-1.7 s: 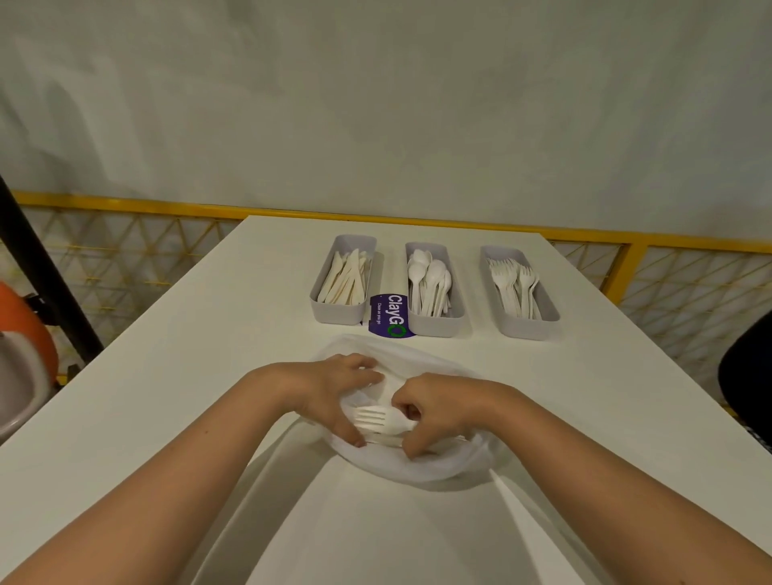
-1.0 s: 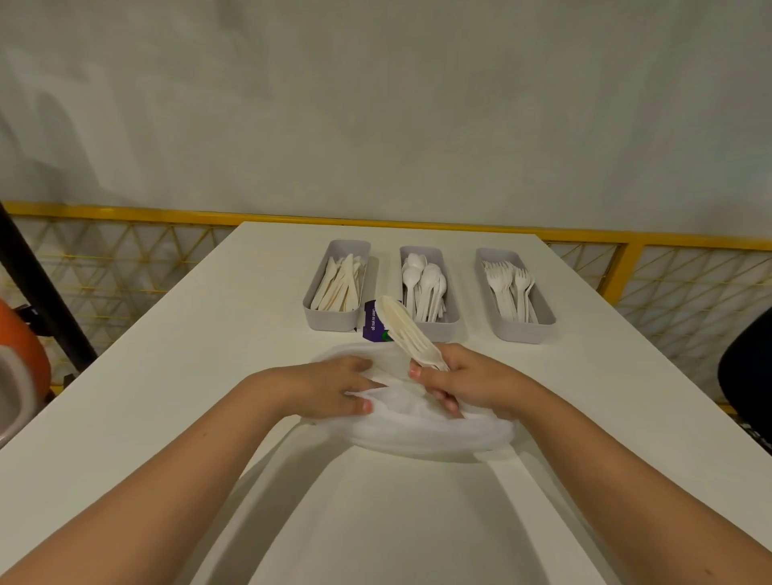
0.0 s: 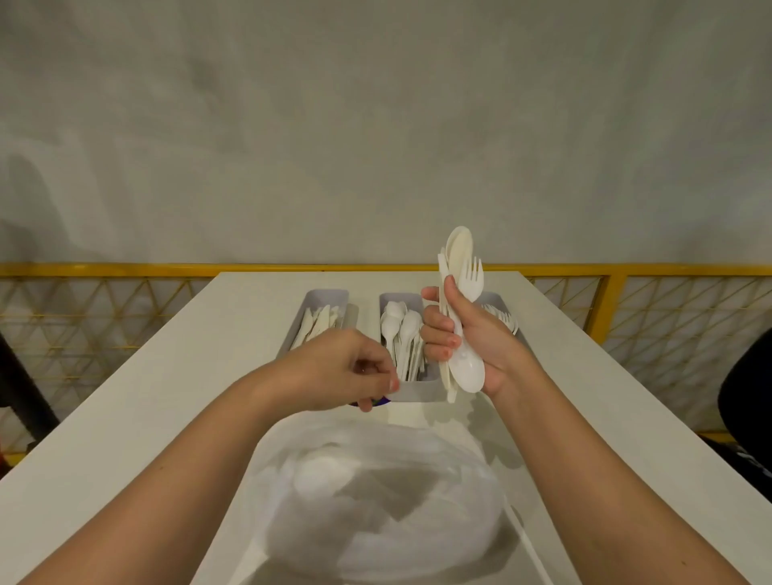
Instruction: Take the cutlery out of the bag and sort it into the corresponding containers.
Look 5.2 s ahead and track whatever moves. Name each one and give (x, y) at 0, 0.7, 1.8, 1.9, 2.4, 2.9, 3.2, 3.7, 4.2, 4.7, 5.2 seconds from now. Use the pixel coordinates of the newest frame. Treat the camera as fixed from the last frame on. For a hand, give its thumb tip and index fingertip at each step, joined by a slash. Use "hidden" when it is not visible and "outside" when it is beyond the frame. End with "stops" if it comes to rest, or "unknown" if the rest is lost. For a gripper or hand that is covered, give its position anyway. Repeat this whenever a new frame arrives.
bunch of white plastic cutlery: (458, 311) (486, 306) (481, 308) (479, 307) (468, 316) (480, 305) (537, 294) (561, 282) (557, 283) (531, 297) (514, 302)
white plastic spoon: (461, 347) (475, 333) (399, 335) (401, 335) hidden hidden hidden hidden hidden hidden hidden
white plastic fork: (469, 299) (492, 297) (490, 307) (490, 306) (475, 310) (489, 293) (497, 237) (488, 315) (505, 331) hidden hidden
white plastic spoon: hidden hidden hidden hidden hidden hidden (532, 253) (569, 251) (563, 252) (502, 244) (396, 298)
left hand: (398, 380)/(398, 395) (474, 359)/(475, 353) (395, 308)/(394, 305) (396, 313)/(395, 306) (473, 252)/(462, 275) (483, 269)/(471, 277) (460, 216)/(466, 222) (465, 292)/(466, 289) (511, 239)/(520, 257) (473, 223)/(482, 222) (397, 279)/(403, 283)
right hand: (444, 277)/(423, 295) (462, 280)/(460, 297) (458, 292)/(449, 300) (458, 290)/(445, 298) (440, 302)/(438, 312) (455, 297)/(458, 306) (508, 288)/(496, 291) (537, 280)/(530, 283) (531, 282)/(521, 286) (505, 292)/(491, 299) (488, 297)/(472, 308)

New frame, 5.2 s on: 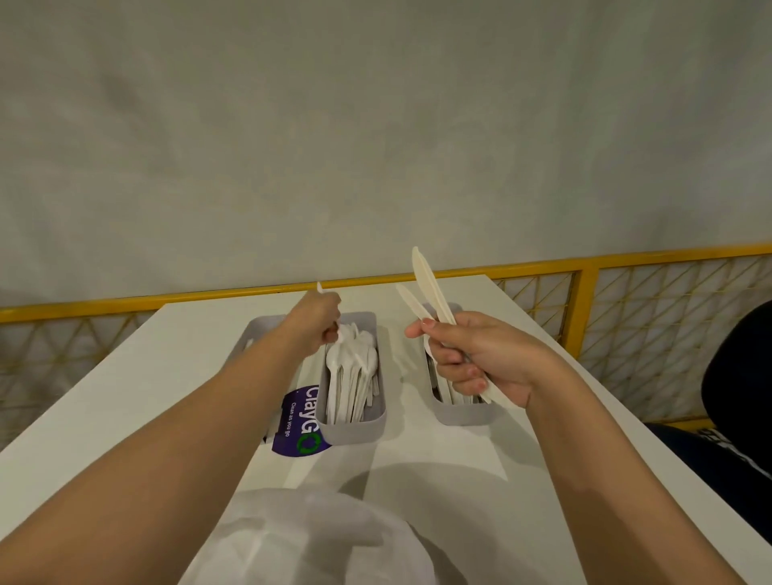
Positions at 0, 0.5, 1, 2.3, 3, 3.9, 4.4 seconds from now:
bunch of white plastic cutlery: (449, 326) (453, 326) (446, 328) (440, 332) (428, 340) (320, 349) (251, 341)
white plastic spoon: (323, 328) (372, 363) (369, 365) (369, 367) (362, 374) hidden hidden
white plastic knife: (428, 323) (433, 321) (427, 322) (423, 326) (412, 327) (242, 314) (237, 365)
left hand: (335, 303)/(340, 307) (395, 364)/(362, 323) (371, 346)/(359, 334) (375, 351)/(368, 320) (369, 298)/(391, 312) (233, 324)/(207, 340) (239, 400)/(260, 380)
right hand: (419, 322)/(403, 336) (419, 320)/(405, 332) (416, 323)/(400, 334) (412, 327)/(396, 339) (402, 327)/(384, 340) (312, 326)/(286, 337) (244, 347)/(229, 350)

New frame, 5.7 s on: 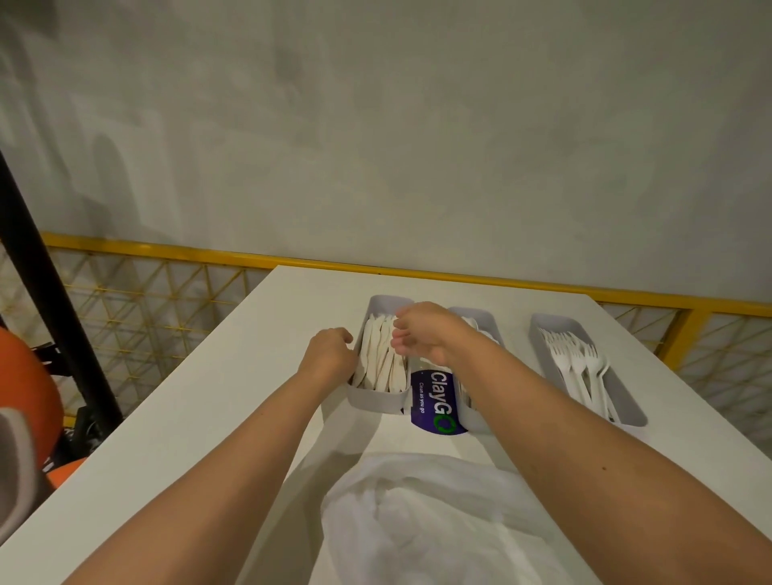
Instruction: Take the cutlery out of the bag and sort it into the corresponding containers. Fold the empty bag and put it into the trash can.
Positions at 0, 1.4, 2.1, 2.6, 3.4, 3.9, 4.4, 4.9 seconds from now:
white plastic bag: (440, 525) (453, 489) (428, 476) (445, 477) (437, 465) (407, 455) (367, 434) (218, 394)
left hand: (346, 351)/(348, 336) (419, 579)/(424, 551) (391, 563)/(394, 550) (432, 445)/(438, 486) (440, 538)/(442, 497) (386, 448)/(381, 470) (316, 461)/(330, 466) (193, 376)/(214, 368)
right hand: (394, 324)/(387, 321) (620, 515)/(548, 502) (523, 493)/(528, 447) (450, 562)/(433, 534) (451, 576)/(436, 465) (441, 451)/(440, 467) (386, 421)/(381, 428) (200, 363)/(207, 363)

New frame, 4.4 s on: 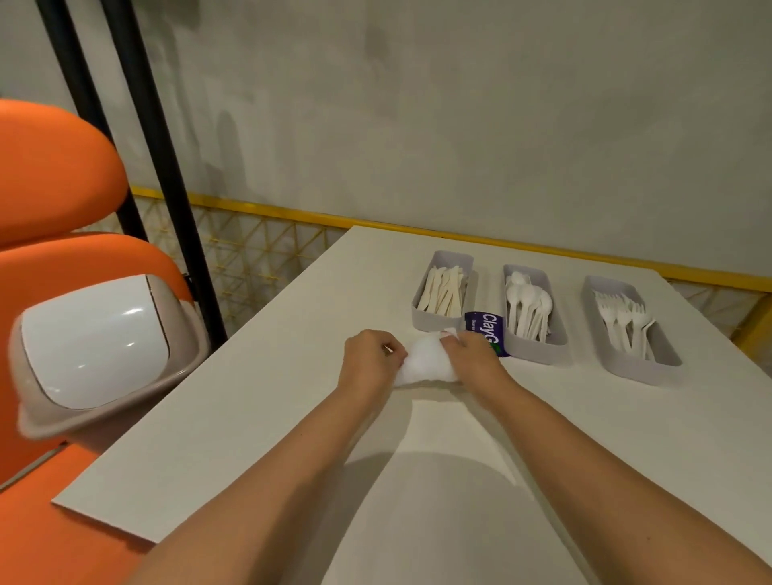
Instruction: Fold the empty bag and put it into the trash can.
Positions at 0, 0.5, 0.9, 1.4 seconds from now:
white plastic bag: (426, 359) (314, 295) (176, 277) (125, 350)
white trash can swing lid: (96, 341) (96, 341) (96, 341) (87, 301)
left hand: (391, 351)/(400, 358) (314, 277)/(326, 276) (163, 269)/(154, 250) (110, 354)/(112, 357)
right hand: (446, 333)/(441, 341) (317, 271)/(319, 274) (201, 274)/(184, 264) (155, 301)/(130, 278)

